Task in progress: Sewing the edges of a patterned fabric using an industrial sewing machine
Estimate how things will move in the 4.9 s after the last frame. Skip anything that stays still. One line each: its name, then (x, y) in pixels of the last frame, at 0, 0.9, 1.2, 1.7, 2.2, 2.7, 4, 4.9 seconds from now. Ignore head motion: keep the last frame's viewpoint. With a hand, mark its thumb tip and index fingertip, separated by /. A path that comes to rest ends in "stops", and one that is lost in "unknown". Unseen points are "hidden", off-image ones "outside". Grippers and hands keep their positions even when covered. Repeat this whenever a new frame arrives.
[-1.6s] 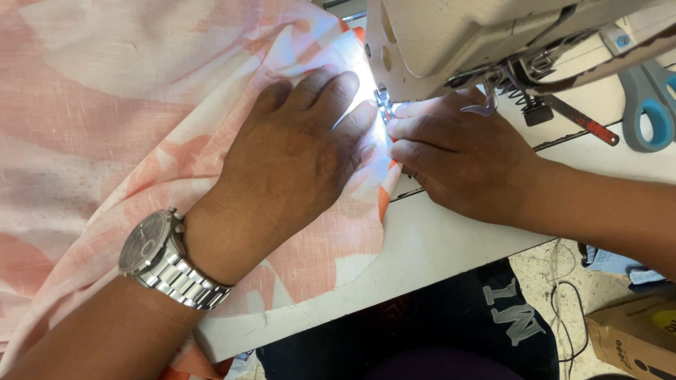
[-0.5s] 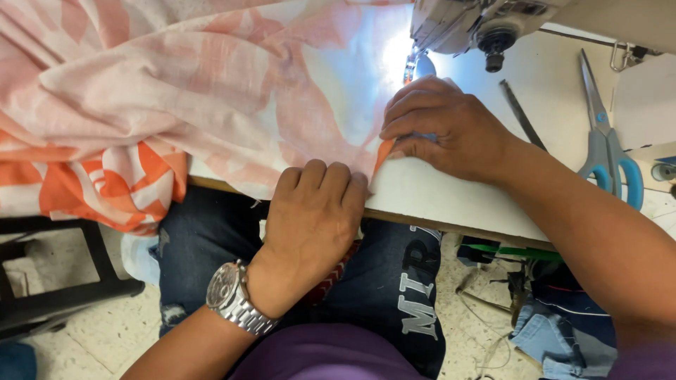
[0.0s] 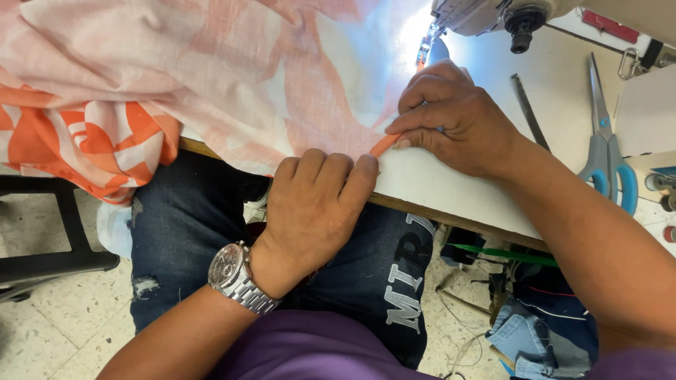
orange and white patterned fabric: (201, 69) (200, 94) (200, 101) (197, 97) (192, 82) (202, 30) outside outside
left hand: (357, 161)/(363, 162) (352, 167)/(349, 159) (363, 176)/(345, 189) (342, 173)/(342, 188) (344, 170)/(348, 172) (359, 179)/(356, 184) (393, 137)/(416, 113) (396, 130)/(402, 101)
right hand: (394, 142)/(388, 131) (389, 146)/(381, 135) (393, 146)/(380, 134) (391, 131)/(393, 131) (386, 122)/(387, 120) (410, 138)/(388, 134) (405, 165)/(389, 148) (405, 158)/(394, 145)

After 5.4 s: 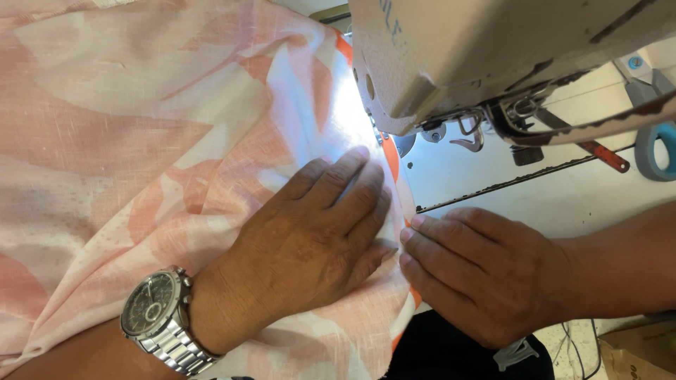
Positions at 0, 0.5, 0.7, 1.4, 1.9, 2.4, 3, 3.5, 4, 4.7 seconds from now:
orange and white patterned fabric: (174, 169) (176, 158) (179, 150) (174, 133) (147, 130) (140, 124) (68, 162) (110, 256) (124, 298) (126, 313)
left hand: (395, 241)/(382, 186) (380, 219)/(372, 164) (375, 205)/(368, 153) (370, 167)/(361, 114) (366, 153)/(346, 107) (359, 128)/(333, 95) (327, 17)/outside (314, 175)/(317, 175) (342, 252)/(330, 258) (344, 259)/(347, 258)
right hand: (427, 290)/(405, 259) (413, 258)/(394, 233) (404, 241)/(391, 220) (396, 177)/(390, 175) (392, 179)/(384, 175) (397, 155)/(386, 156) (394, 172)/(378, 160) (391, 205)/(382, 207) (396, 210)/(376, 195) (388, 206)/(390, 210)

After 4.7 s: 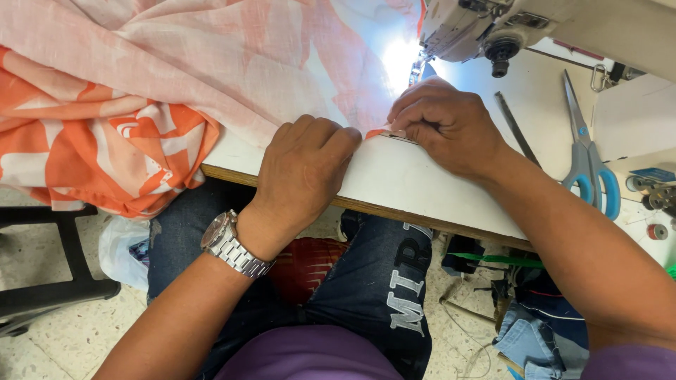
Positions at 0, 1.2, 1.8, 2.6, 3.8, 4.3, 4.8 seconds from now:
orange and white patterned fabric: (201, 74) (191, 85) (198, 80) (201, 50) outside outside outside
left hand: (349, 143)/(355, 137) (349, 143)/(350, 142) (348, 154)/(338, 155) (333, 177)/(332, 162) (403, 124)/(394, 118) (392, 137)/(395, 118) (393, 141)/(399, 114)
right hand: (396, 126)/(396, 128) (387, 127)/(384, 123) (386, 130)/(388, 130) (386, 127)/(390, 128) (397, 148)/(391, 144) (402, 152)/(393, 146) (408, 145)/(396, 146)

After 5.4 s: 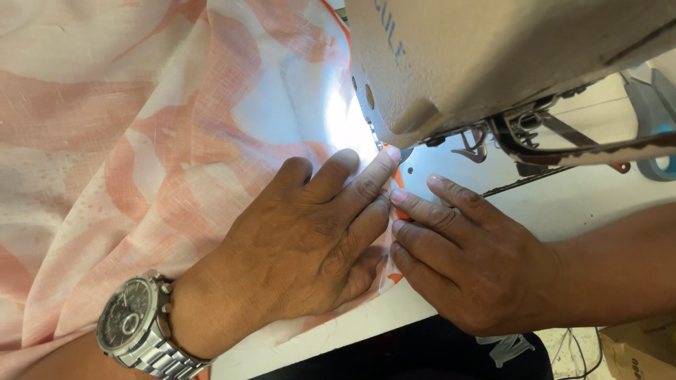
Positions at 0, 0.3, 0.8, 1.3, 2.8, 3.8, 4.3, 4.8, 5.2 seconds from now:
orange and white patterned fabric: (164, 158) (166, 154) (162, 154) (149, 160) (114, 299) (112, 340) (115, 337) (118, 334) (117, 316)
left hand: (376, 248)/(376, 200) (394, 266)/(390, 213) (391, 243)/(384, 179) (378, 264)/(375, 200) (324, 265)/(326, 248) (361, 260)/(346, 271) (340, 284)/(345, 288) (342, 284)/(345, 287) (352, 269)/(337, 278)
right hand: (418, 268)/(397, 249) (420, 255)/(396, 236) (402, 209)/(396, 208) (406, 205)/(389, 198) (383, 189)/(375, 183) (377, 198)/(360, 194) (370, 185)/(356, 191) (376, 189)/(371, 182) (363, 199)/(368, 187)

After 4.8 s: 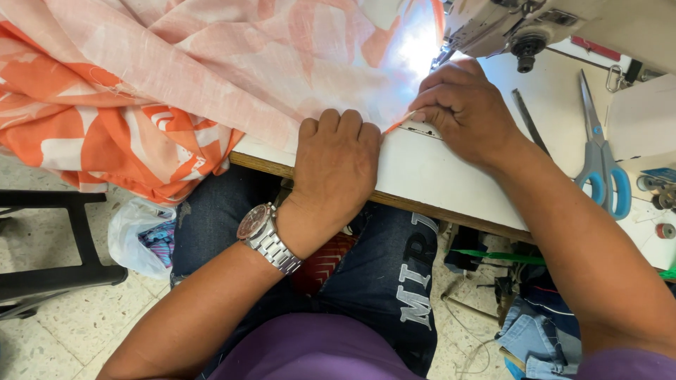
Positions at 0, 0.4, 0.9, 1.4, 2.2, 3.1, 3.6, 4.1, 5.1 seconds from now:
orange and white patterned fabric: (211, 74) (217, 64) (252, 17) outside outside outside outside outside outside
left hand: (365, 141)/(362, 148) (376, 136)/(361, 140) (368, 147)/(368, 141) (400, 149)/(403, 146) (412, 135)/(426, 102) (426, 126)/(434, 102) (409, 110)/(425, 101) (412, 113)/(426, 95) (407, 134)/(430, 81)
right hand: (414, 111)/(412, 108) (405, 107)/(410, 106) (399, 135)/(392, 128) (427, 138)/(417, 143) (418, 145)/(412, 141) (426, 136)/(420, 136) (431, 122)/(427, 128) (438, 109)/(430, 115) (448, 111)/(435, 109)

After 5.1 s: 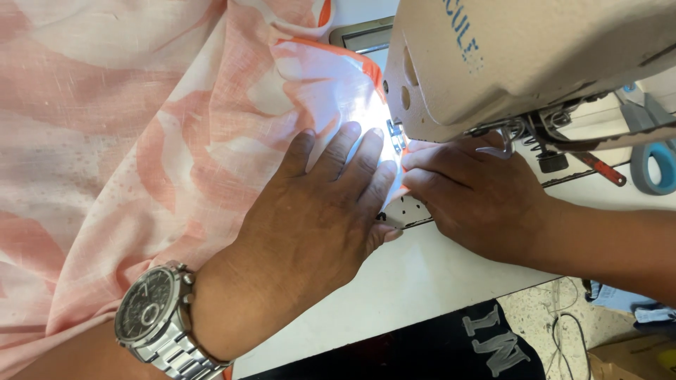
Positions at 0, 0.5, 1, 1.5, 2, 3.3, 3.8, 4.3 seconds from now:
orange and white patterned fabric: (169, 142) (131, 174) (85, 312) (121, 344) (135, 358) (174, 323) (139, 311) (154, 241)
left hand: (396, 231)/(387, 156) (383, 213)/(374, 152) (349, 250)/(316, 243) (409, 281)/(405, 275) (396, 273)/(393, 269) (402, 283)/(396, 301) (388, 289)/(392, 304) (409, 312)/(402, 307)
right hand: (428, 169)/(411, 180) (402, 171)/(407, 160) (403, 198)/(402, 206) (415, 203)/(411, 202) (416, 185)/(414, 180) (405, 201)/(396, 200) (396, 194)/(397, 199) (418, 281)/(402, 256)

